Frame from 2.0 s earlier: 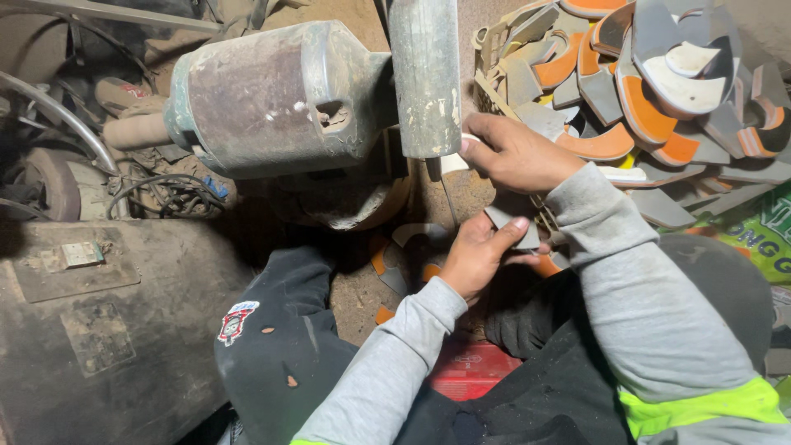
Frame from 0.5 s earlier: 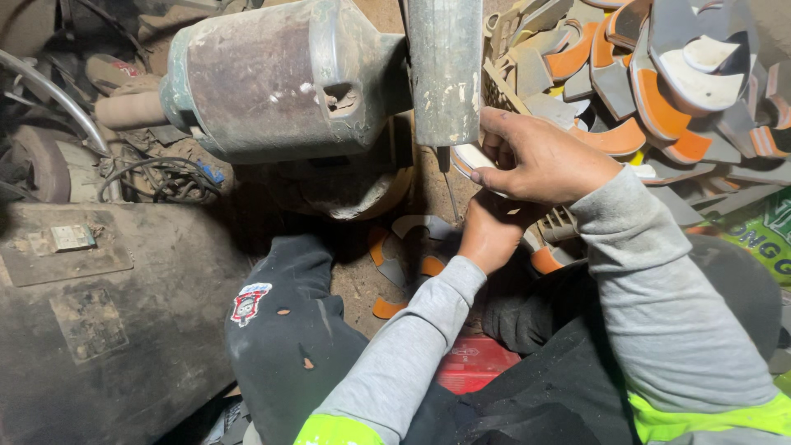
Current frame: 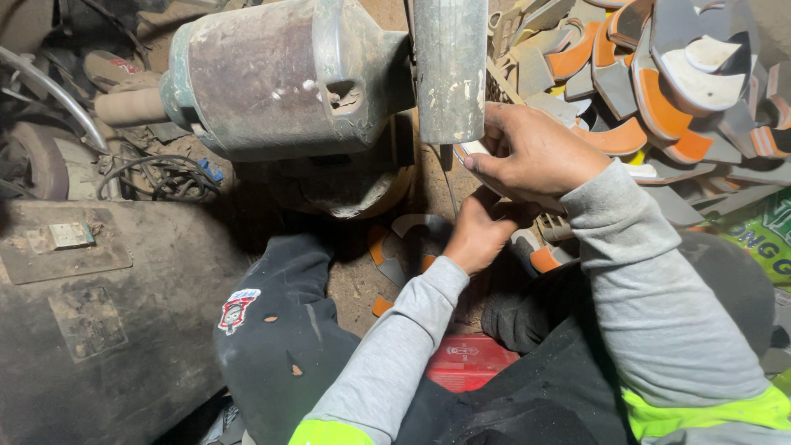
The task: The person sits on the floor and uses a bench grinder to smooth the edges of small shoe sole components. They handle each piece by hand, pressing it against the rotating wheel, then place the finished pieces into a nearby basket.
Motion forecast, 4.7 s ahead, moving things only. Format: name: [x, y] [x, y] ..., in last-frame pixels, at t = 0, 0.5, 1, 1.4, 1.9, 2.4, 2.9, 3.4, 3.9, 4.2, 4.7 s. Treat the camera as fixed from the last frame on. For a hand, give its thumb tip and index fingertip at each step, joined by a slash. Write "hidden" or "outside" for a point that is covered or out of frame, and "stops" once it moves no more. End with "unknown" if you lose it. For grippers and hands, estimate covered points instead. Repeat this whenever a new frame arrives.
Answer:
curved white and gray layered sole piece: [486, 176] [486, 185] [477, 177] [474, 174] [472, 169] [473, 174] [476, 179] [514, 193] [486, 180] [485, 185] [475, 166]
left hand: [527, 215]/[526, 190] [495, 212]/[500, 195] [473, 193]/[492, 187] [466, 184]/[488, 186] [460, 174]/[485, 177] [462, 188]/[484, 193] [509, 215]/[505, 188] [535, 237]/[503, 204] [532, 224]/[515, 186] [515, 214]/[507, 184] [465, 179]/[485, 165]
right hand: [468, 160]/[476, 140] [479, 143]/[478, 129] [488, 125]/[486, 113] [481, 118]/[489, 108] [465, 116]/[488, 105] [481, 122]/[489, 109] [476, 151]/[483, 140] [520, 176]/[487, 150] [480, 166]/[471, 144] [471, 149]/[481, 139] [495, 114]/[492, 102]

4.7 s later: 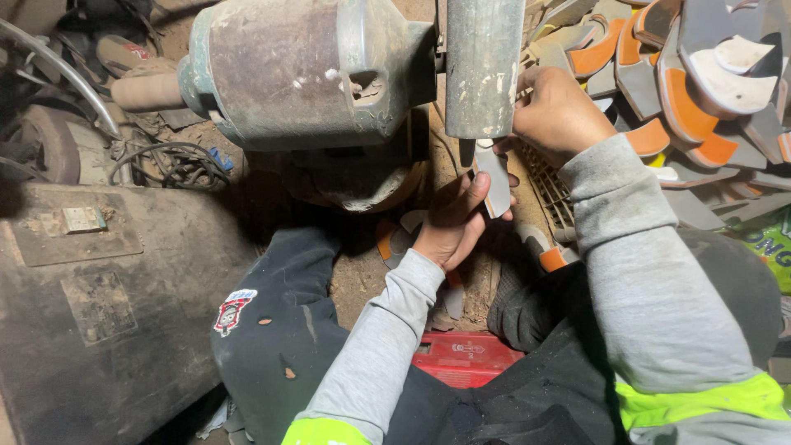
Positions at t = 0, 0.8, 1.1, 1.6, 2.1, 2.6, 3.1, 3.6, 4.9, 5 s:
curved white and gray layered sole piece: [489, 163] [512, 162] [532, 176] [530, 160] [514, 157] [515, 154] [509, 169] [491, 163] [497, 164] [505, 167]
left hand: [481, 176]/[501, 163] [527, 203]/[526, 185] [546, 235]/[539, 216] [584, 213]/[597, 193] [590, 187]/[604, 182] [584, 190]/[597, 177] [547, 207]/[561, 188] [505, 196]/[511, 179] [521, 193]/[526, 177] [541, 201]/[548, 187]
right hand: [512, 110]/[509, 98] [503, 140]/[505, 120] [525, 152]/[522, 113] [525, 160]/[530, 130] [522, 162]/[531, 144] [502, 149]/[511, 134] [491, 128]/[496, 109] [496, 111]/[497, 82] [486, 108]/[491, 81] [483, 125]/[485, 93]

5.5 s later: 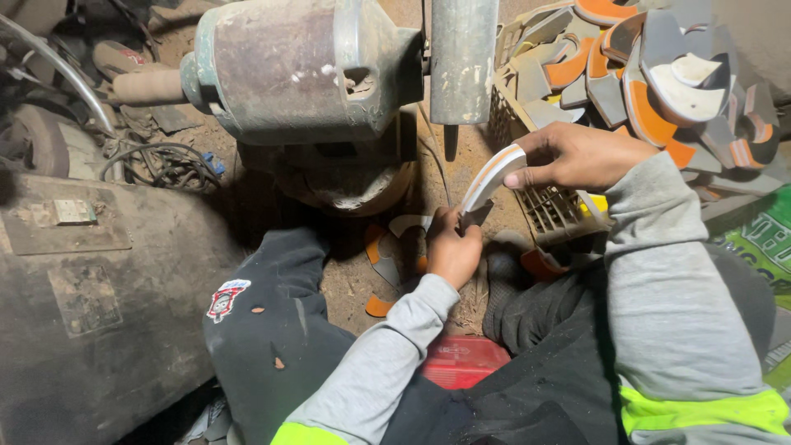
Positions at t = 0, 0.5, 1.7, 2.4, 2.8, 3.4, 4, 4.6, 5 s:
curved white and gray layered sole piece: [486, 183] [495, 174] [487, 171] [476, 152] [490, 169] [478, 173] [475, 154] [477, 170] [481, 176]
left hand: [474, 222]/[467, 210] [543, 223]/[550, 200] [521, 204]/[525, 186] [483, 163]/[490, 162] [524, 192]/[530, 194] [480, 216]/[474, 200] [488, 165]/[498, 160] [495, 190]/[510, 187] [487, 220]/[478, 209]
right hand: [505, 188]/[509, 169] [482, 163]/[488, 138] [471, 139]/[470, 125] [466, 96]/[464, 84] [471, 128]/[479, 129] [496, 158]/[487, 160] [469, 102]/[476, 88] [465, 119]/[484, 100] [496, 156]/[492, 158]

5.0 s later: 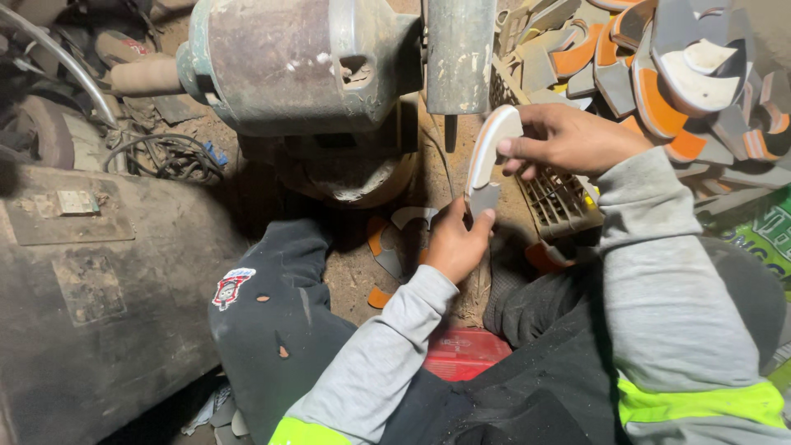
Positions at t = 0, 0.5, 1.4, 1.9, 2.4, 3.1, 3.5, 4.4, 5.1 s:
curved white and gray layered sole piece: [484, 167] [476, 154] [476, 143] [490, 214] [453, 191] [476, 215] [481, 215] [492, 177] [474, 145]
left hand: [490, 212]/[481, 200] [490, 172]/[506, 174] [484, 156]/[496, 164] [517, 259]/[516, 252] [438, 221]/[420, 200] [432, 237]/[426, 224] [447, 237]/[437, 222] [481, 224]/[499, 205] [465, 185]/[462, 176]
right hand: [500, 147]/[496, 149] [471, 103]/[473, 81] [465, 92]/[479, 70] [498, 188]/[484, 183] [510, 218]/[515, 215] [518, 214]/[493, 189] [521, 211]/[501, 180] [513, 173]/[517, 135] [488, 133]/[504, 82]

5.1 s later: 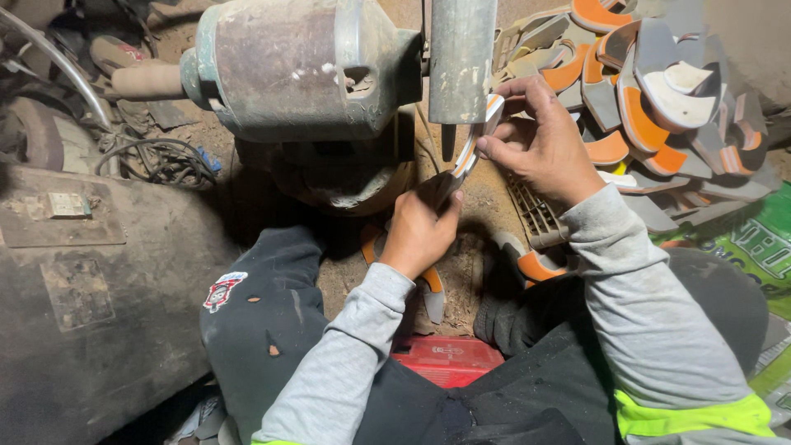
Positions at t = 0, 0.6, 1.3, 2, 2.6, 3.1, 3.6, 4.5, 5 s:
curved white and gray layered sole piece: [468, 156] [463, 155] [455, 164] [445, 178] [450, 178] [462, 158] [458, 161] [445, 177] [439, 185]
left hand: [459, 194]/[456, 186] [454, 193]/[451, 189] [422, 210]/[426, 195] [414, 211]/[408, 219] [421, 213]/[420, 198] [451, 194]/[446, 184] [449, 195]/[446, 184] [421, 206]/[423, 205] [411, 215]/[401, 225]
right hand: [482, 145]/[498, 97] [476, 141]/[493, 95] [467, 150]/[484, 115] [457, 167]/[475, 137] [465, 169]/[483, 143] [475, 142]/[495, 93] [471, 140]/[490, 95] [458, 160]/[480, 126] [451, 173]/[474, 146]

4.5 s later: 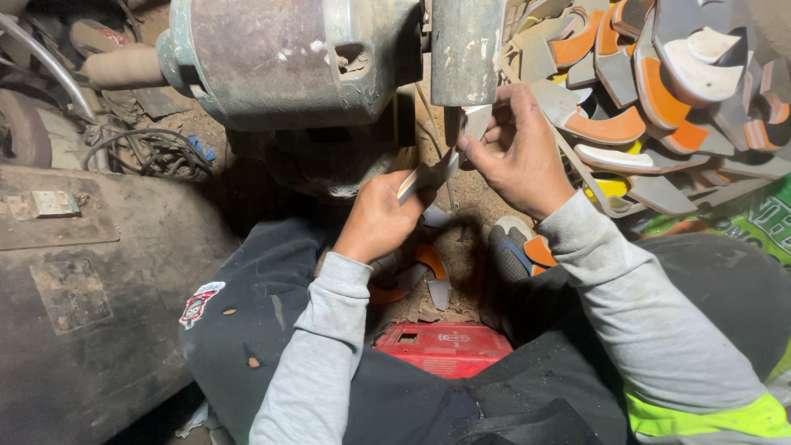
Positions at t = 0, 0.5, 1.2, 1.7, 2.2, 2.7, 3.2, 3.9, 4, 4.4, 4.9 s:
curved white and gray layered sole piece: [449, 161] [443, 169] [467, 143] [464, 142] [458, 152] [446, 169] [439, 166] [453, 166] [455, 162] [456, 158] [442, 171]
left hand: [424, 192]/[426, 191] [414, 202]/[404, 212] [455, 188]/[452, 173] [455, 185]/[450, 175] [431, 194]/[428, 186] [419, 199]/[408, 208] [409, 210]/[408, 181] [423, 171]/[425, 152] [424, 169]/[424, 151] [422, 163]/[423, 145] [406, 173]/[405, 162]
right hand: [463, 143]/[486, 104] [455, 156]/[479, 126] [484, 130]/[503, 73] [478, 121]/[496, 66] [471, 130]/[492, 80] [458, 155]/[480, 119] [472, 167]/[479, 138] [502, 116]/[514, 114] [502, 114]/[515, 109] [501, 109]/[515, 101] [477, 134]/[489, 127]

